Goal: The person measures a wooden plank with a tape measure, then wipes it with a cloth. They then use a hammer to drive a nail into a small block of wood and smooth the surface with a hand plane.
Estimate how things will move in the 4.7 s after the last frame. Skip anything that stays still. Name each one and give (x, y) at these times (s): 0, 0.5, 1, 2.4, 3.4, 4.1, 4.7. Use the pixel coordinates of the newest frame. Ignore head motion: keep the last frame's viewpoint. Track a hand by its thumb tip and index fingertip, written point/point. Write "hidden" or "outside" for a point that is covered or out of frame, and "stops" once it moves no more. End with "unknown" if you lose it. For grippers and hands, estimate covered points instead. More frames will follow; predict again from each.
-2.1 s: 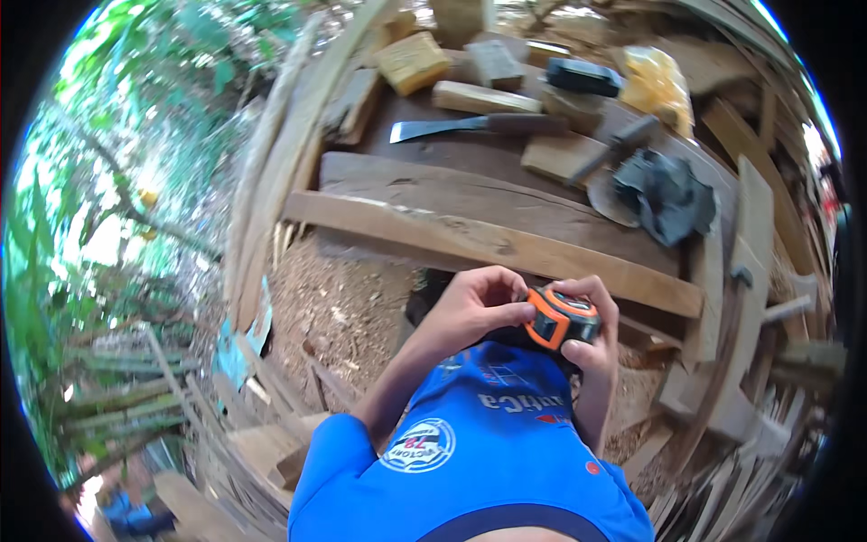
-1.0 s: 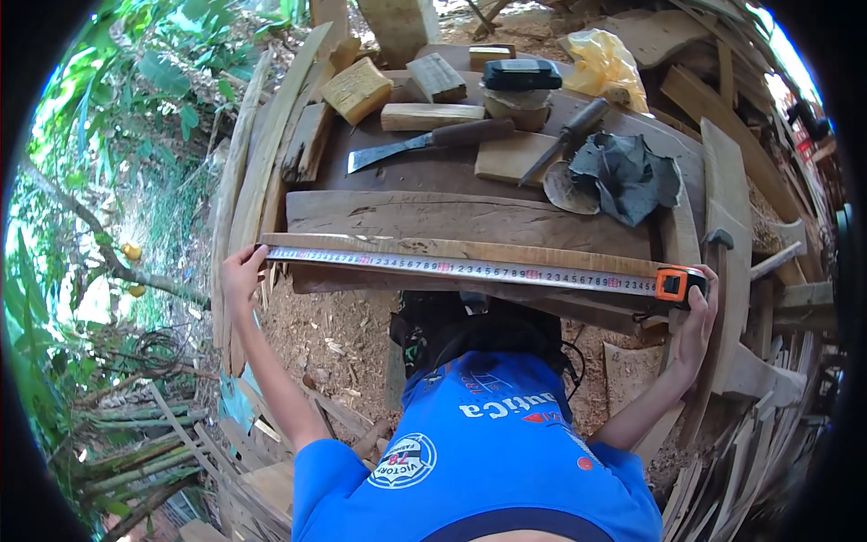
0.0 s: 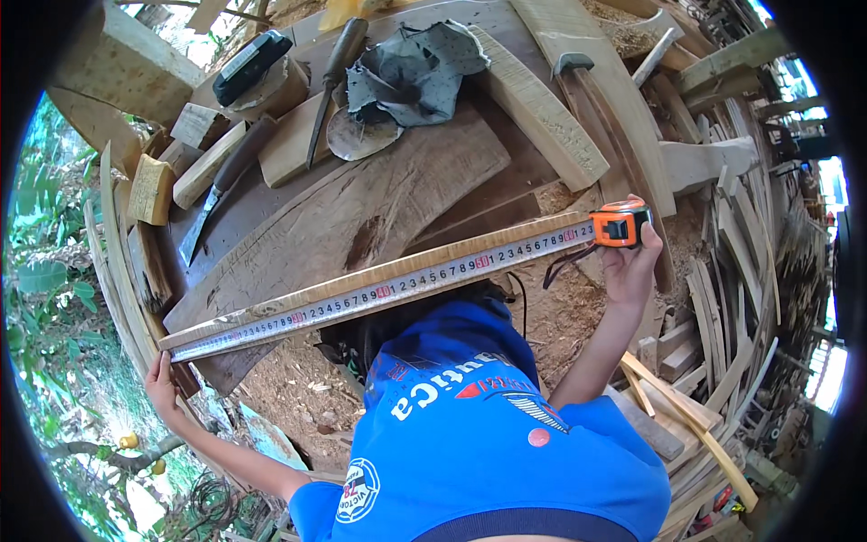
orange and black tape measure: (620, 225) (611, 228) (612, 216) (402, 400) (398, 337) stops
long narrow wooden plank: (386, 276) (385, 277) (375, 276) (365, 285) (350, 292) stops
left hand: (164, 354)/(164, 352) (162, 353)/(165, 355) (167, 355)/(169, 356) (237, 237)/(236, 200) (373, 272)/(366, 264) (368, 267)/(367, 259) (374, 270)/(364, 270)
right hand: (647, 221)/(626, 195) (642, 222)/(618, 200) (646, 215)/(621, 185) (430, 435)/(385, 370) (392, 373)/(379, 326) (391, 362)/(374, 330) (385, 364)/(376, 335)

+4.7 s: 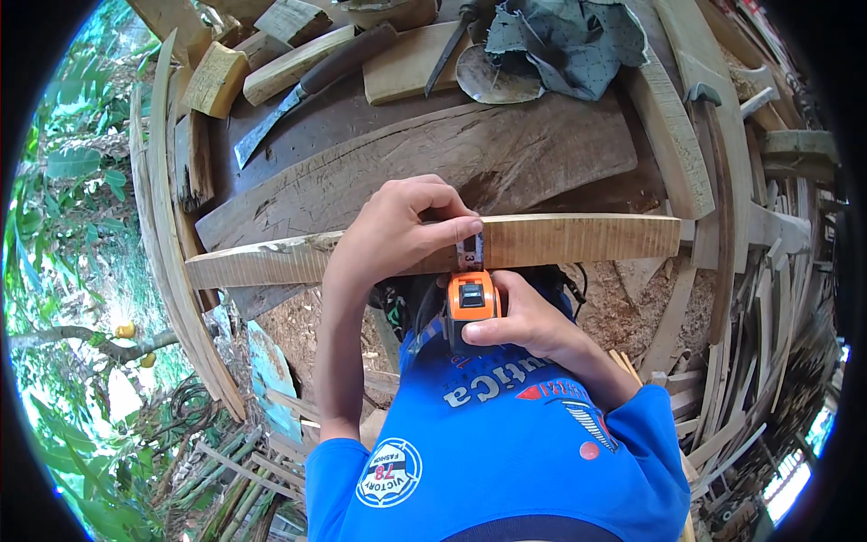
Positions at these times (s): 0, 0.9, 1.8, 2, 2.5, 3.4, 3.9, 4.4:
orange and black tape measure: (471, 305) (471, 299) (472, 303) (472, 302) (477, 307) (482, 307) (504, 300) (487, 301)
long narrow wooden plank: (440, 243) (442, 240) (443, 242) (442, 240) (432, 240) (426, 243) (429, 236) (417, 207)
left hand: (472, 228)/(458, 223) (475, 220)/(464, 214) (470, 221)/(466, 210) (470, 223)/(467, 213) (469, 235)/(474, 220) (449, 223)/(444, 216) (431, 262)/(439, 216) (415, 217)/(443, 139)
right hand: (462, 336)/(448, 297) (460, 329)/(449, 294) (461, 340)/(452, 294) (463, 343)/(453, 293) (478, 347)/(451, 285) (483, 344)/(461, 281) (506, 341)/(477, 277) (489, 301)/(457, 269)

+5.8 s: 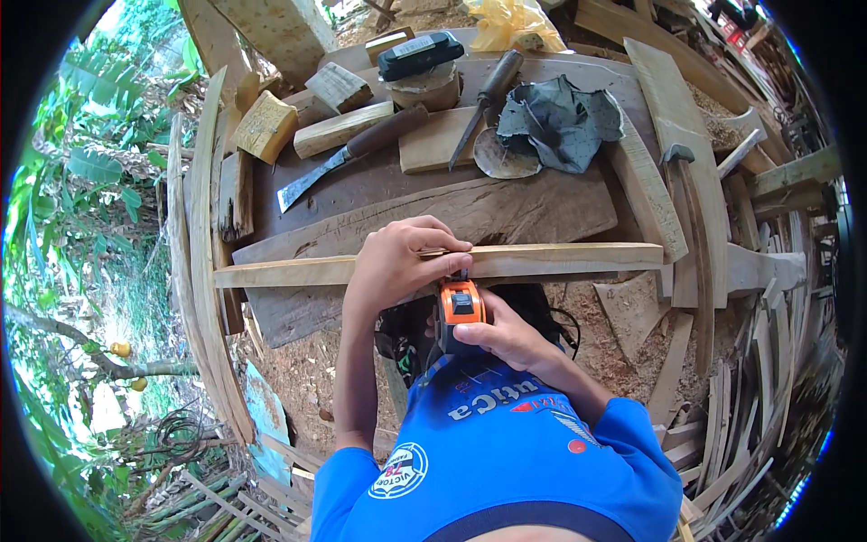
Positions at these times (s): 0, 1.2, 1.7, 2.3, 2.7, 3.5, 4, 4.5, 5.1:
orange and black tape measure: (461, 312) (681, 146) (666, 138) (644, 127) stops
long narrow wooden plank: (442, 264) (458, 256) (439, 257) (432, 257) (423, 255) (423, 251) (421, 254) (419, 259) (401, 261)
crumpled dark grey cloth: (559, 123) (559, 123) (553, 122) (679, 83) (667, 125) stops
round sanding disc: (505, 156) (505, 156) (505, 156) (505, 156) (505, 156) (350, 268) hidden hidden (481, 237)
left hand: (467, 261)/(464, 248) (474, 260)/(456, 232) (468, 252)/(449, 227) (472, 248)/(452, 223) (478, 240)/(462, 224) (362, 301)/(351, 300) (537, 268)/(525, 209) (289, 231)/(267, 212) (481, 215)/(459, 167)
right hand: (453, 330)/(440, 301) (666, 148)/(680, 135) (603, 107)/(617, 84) (693, 124)/(706, 104) (540, 256)/(553, 223) (542, 247)/(554, 221) (545, 239)/(554, 219) (554, 230)/(556, 221) (480, 251)/(475, 206)

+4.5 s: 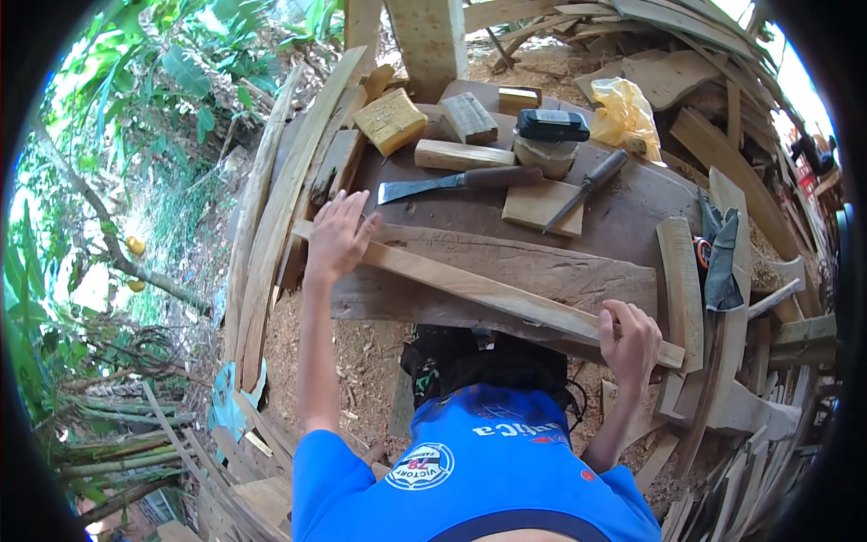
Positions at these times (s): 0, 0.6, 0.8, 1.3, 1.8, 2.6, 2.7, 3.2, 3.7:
round sanding disc: hidden (558, 296) (552, 299) hidden hidden hidden hidden (458, 247) hidden
left hand: (386, 220)/(371, 194) (563, 279)/(559, 234) (488, 254)/(488, 222) (339, 224)/(342, 233) (340, 226)/(342, 235) (336, 224)/(340, 234) (339, 223)/(342, 234) (331, 216)/(334, 227) (328, 223)/(331, 232)
right hand: (607, 314)/(611, 307) (554, 306)/(565, 269) (473, 292)/(492, 240) (555, 332)/(591, 275) (549, 339)/(578, 266) (620, 369)/(661, 306) (622, 372)/(663, 304) (395, 311)/(380, 237) (620, 359)/(650, 290)

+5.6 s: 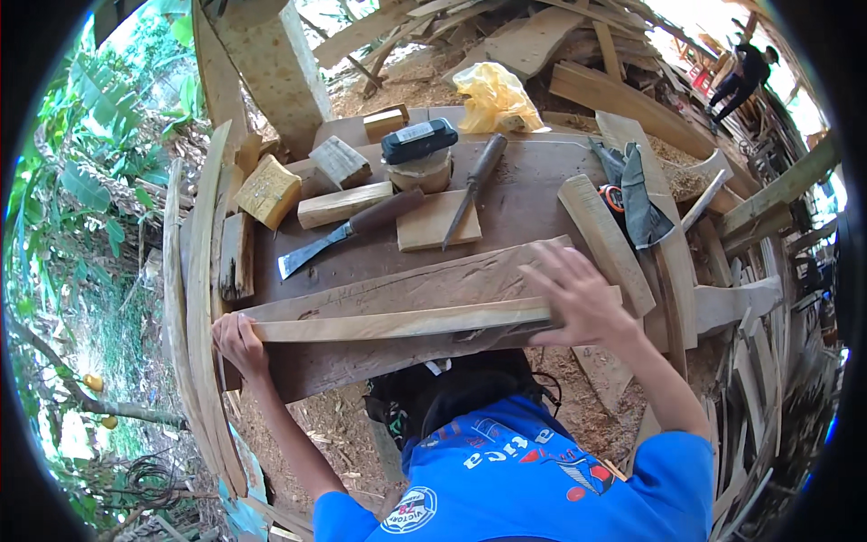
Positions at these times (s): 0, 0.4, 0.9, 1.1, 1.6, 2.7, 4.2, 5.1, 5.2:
long narrow wooden plank: (423, 322) (421, 315) (425, 317) (428, 307) (436, 311) (422, 313) stops
left hand: (240, 317)/(246, 325) (236, 314)/(243, 322) (235, 317)/(231, 315) (232, 312)/(233, 314) (235, 314)/(236, 318) stops
right hand: (535, 340)/(528, 266) (415, 361)/(385, 291) (467, 362)/(426, 285) (383, 376)/(331, 304) (533, 299)/(525, 251) (323, 365)/(298, 314) (349, 353)/(355, 292) (306, 345)/(308, 294) (334, 336)/(344, 289)

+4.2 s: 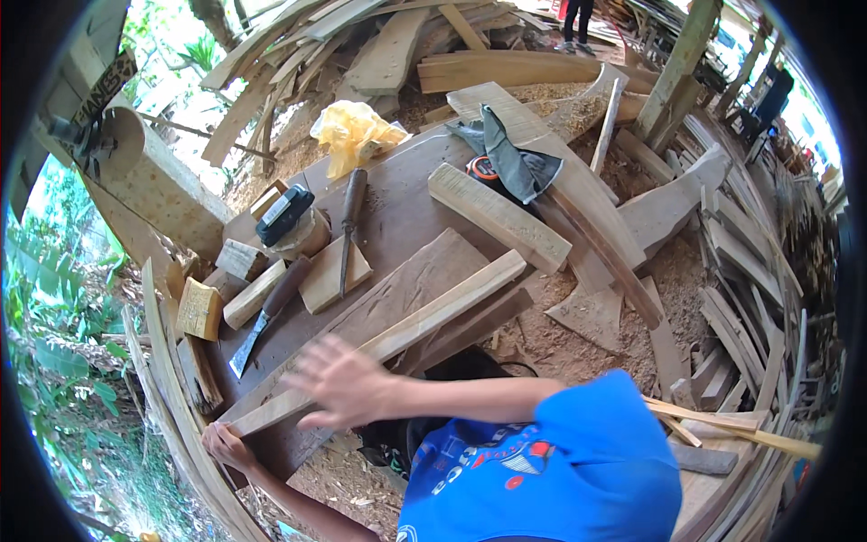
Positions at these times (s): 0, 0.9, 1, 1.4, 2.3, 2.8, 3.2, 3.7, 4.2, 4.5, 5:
long narrow wooden plank: (379, 348) (375, 353) (376, 355) (380, 361) (378, 357) (376, 368) (361, 363) (336, 372) (334, 372) (335, 372) (326, 376)
left hand: (215, 426)/(222, 429) (214, 426)/(225, 428) (214, 428)/(224, 429) (217, 430)/(226, 433) (214, 424)/(223, 427) (216, 434)/(222, 435) (201, 440)/(214, 431) (312, 374)/(292, 355) (311, 368)/(291, 350) (326, 368)/(292, 355) (263, 403)/(241, 393)
right hand: (306, 423)/(289, 370) (272, 430)/(256, 387) (289, 414)/(281, 371) (389, 335)/(385, 280) (294, 409)/(280, 363) (442, 304)/(444, 253) (261, 414)/(236, 381) (293, 381)/(280, 372) (298, 428)/(293, 413) (300, 440)/(297, 428) (408, 323)/(401, 303)

